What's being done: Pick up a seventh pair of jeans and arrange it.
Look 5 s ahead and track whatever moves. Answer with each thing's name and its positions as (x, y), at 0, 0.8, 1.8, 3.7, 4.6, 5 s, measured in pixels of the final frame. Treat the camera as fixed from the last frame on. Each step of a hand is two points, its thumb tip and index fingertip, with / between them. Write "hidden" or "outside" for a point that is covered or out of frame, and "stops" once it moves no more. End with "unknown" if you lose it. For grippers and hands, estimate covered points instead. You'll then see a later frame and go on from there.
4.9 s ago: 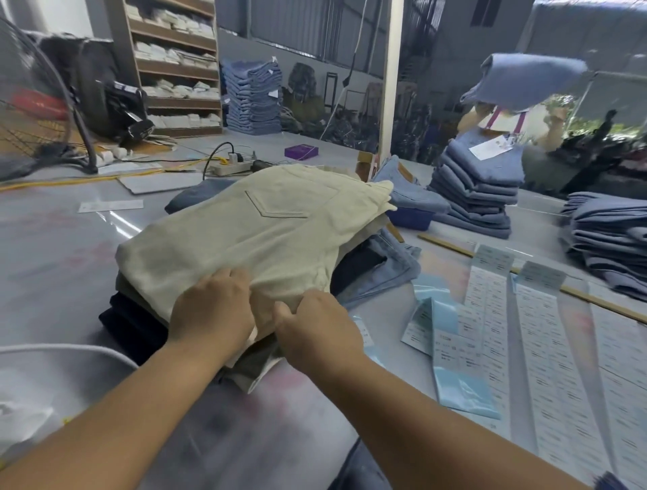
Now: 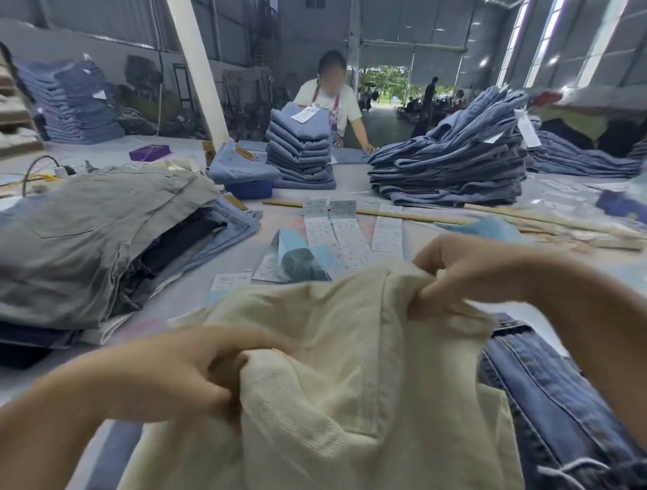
cream denim shorts: (339, 389) (320, 359) (314, 394) (330, 381) (357, 405) (369, 409)
left hand: (238, 415)/(284, 372) (194, 261)/(181, 262) (196, 332)/(174, 334) (415, 401)/(433, 349) outside/(547, 399) outside/(536, 420)
right hand: (417, 325)/(409, 314) (408, 320)/(412, 308) (256, 357)/(261, 327) (485, 283)/(485, 300) unknown

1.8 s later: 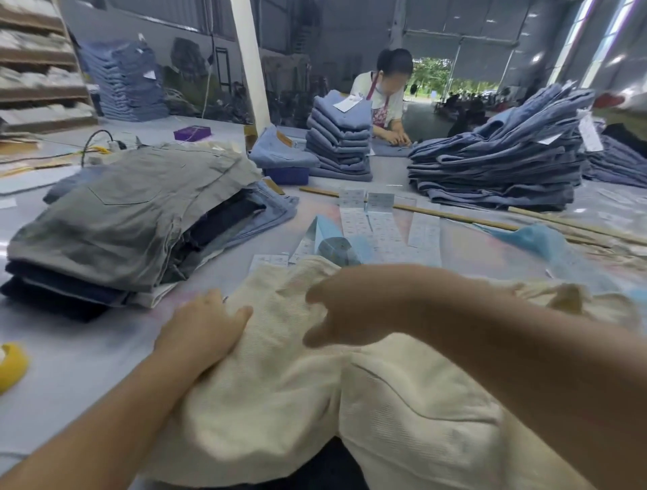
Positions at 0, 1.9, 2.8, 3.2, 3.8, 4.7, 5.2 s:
cream denim shorts: (349, 379) (423, 375) (442, 396) (473, 406) (453, 403) (424, 385) (426, 386)
left hand: (242, 306)/(220, 305) (483, 393)/(500, 345) outside/(624, 411) outside/(608, 430) outside/(645, 440) (564, 427)/(558, 360) (566, 392)/(558, 328)
right hand: (308, 333)/(309, 307) (555, 285)/(547, 304) unknown

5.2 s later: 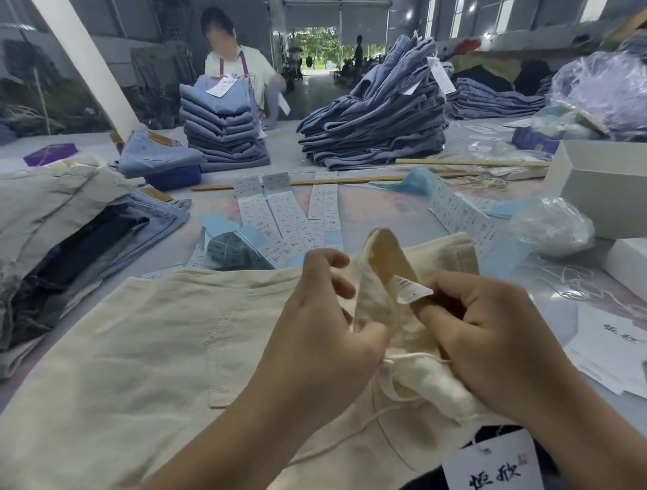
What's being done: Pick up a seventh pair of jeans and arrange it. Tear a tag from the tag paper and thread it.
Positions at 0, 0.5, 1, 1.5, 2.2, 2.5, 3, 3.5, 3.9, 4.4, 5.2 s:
cream denim shorts: (238, 369) (255, 357) (243, 348) (258, 318) (310, 327) stops
left hand: (388, 321)/(368, 267) (402, 309)/(427, 291) (397, 313)/(400, 316) (441, 303)/(432, 306) (335, 284)/(336, 275) (319, 278)/(319, 271) (320, 277)/(316, 274) (335, 277)/(327, 270) (344, 272)/(338, 274) (340, 268)/(339, 265) (345, 263)/(337, 267)
right hand: (416, 297)/(426, 327) (421, 307)/(432, 342) (425, 328)/(412, 337) (401, 170)/(392, 165) (344, 288)/(343, 280) (356, 284)/(353, 275) (355, 290)/(350, 275) (357, 276)/(356, 267) (354, 278)/(346, 268) stops

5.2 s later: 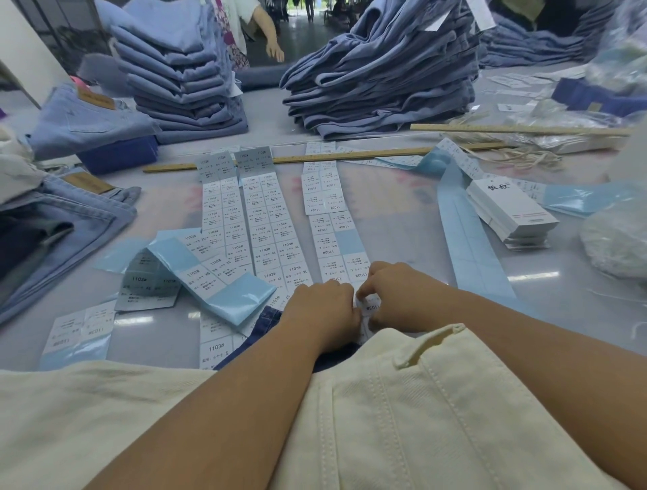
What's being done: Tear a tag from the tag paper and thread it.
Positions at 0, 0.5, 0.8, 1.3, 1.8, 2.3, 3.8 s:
small white sticker label: hidden hidden hidden hidden (348, 302) (334, 304) hidden
left hand: (353, 297)/(342, 304) (357, 297)/(342, 303) (353, 296)/(340, 299) (351, 295)/(340, 300) (352, 299)/(343, 307) (330, 289)/(327, 300) (502, 220)/(542, 241)
right hand: (369, 319)/(352, 302) (370, 319)/(352, 304) (366, 317)/(351, 303) (367, 317)/(353, 305) (370, 319)/(356, 304) (370, 319)/(354, 298) (512, 252)/(524, 249)

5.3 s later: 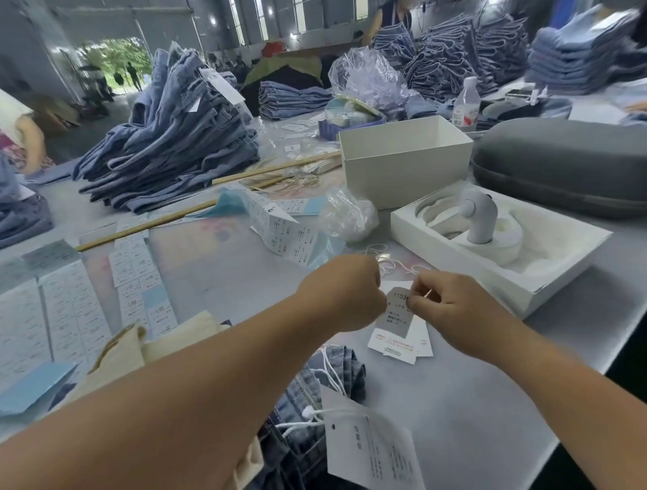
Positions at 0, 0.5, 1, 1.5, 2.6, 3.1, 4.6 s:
white printed hang tag: (396, 333) (405, 338) (399, 330) (397, 331) (391, 319) (390, 314) (379, 306)
white tag string: (389, 263) (389, 263) (389, 263) (389, 263) (389, 263) (389, 263) (355, 250)
left hand: (378, 287)/(376, 290) (375, 345)/(392, 329) (378, 350)/(393, 329) (382, 354)/(393, 332) (379, 357)/(382, 345) (383, 356)/(387, 337) (355, 298)/(359, 293)
right hand: (409, 296)/(416, 309) (420, 320)/(415, 315) (416, 324)/(411, 316) (414, 322)/(412, 318) (399, 312)/(406, 306) (404, 323)/(401, 311) (396, 308)/(388, 301)

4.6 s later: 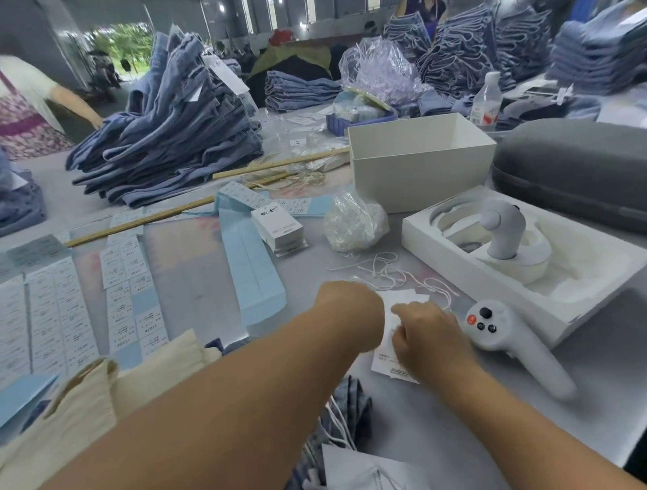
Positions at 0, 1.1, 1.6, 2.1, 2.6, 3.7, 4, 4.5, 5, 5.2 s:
small white sticker label: hidden (399, 337) (399, 337) (399, 337) (399, 337) hidden hidden (396, 347) (416, 323) (446, 286)
white printed hang tag: (392, 338) (395, 337) (395, 337) (395, 337) (405, 335) (396, 342) (393, 341) (396, 347) (416, 323) (440, 282)
white printed hang tag: (437, 376) (437, 376) hidden hidden hidden hidden hidden hidden (382, 339) (403, 320)
white tag string: (369, 278) (386, 292) (388, 278) (400, 293) (426, 312) (412, 333) (411, 332) (419, 329) (451, 301) (449, 296)
left hand: (362, 317)/(367, 310) (373, 286)/(372, 292) (379, 259)/(372, 266) (381, 289)/(378, 294) (402, 337)/(401, 294) (408, 359)/(395, 291) (409, 358)/(389, 275) (385, 308)/(394, 293) (397, 265)/(398, 264) (403, 235)/(406, 241)
right hand: (406, 329)/(398, 320) (391, 288)/(390, 294) (382, 306)/(386, 279) (409, 288)/(400, 303) (437, 317)/(416, 311) (426, 320)/(412, 326) (422, 326)/(412, 329) (427, 329)/(409, 327) (453, 312)/(441, 309) (461, 303)/(442, 300)

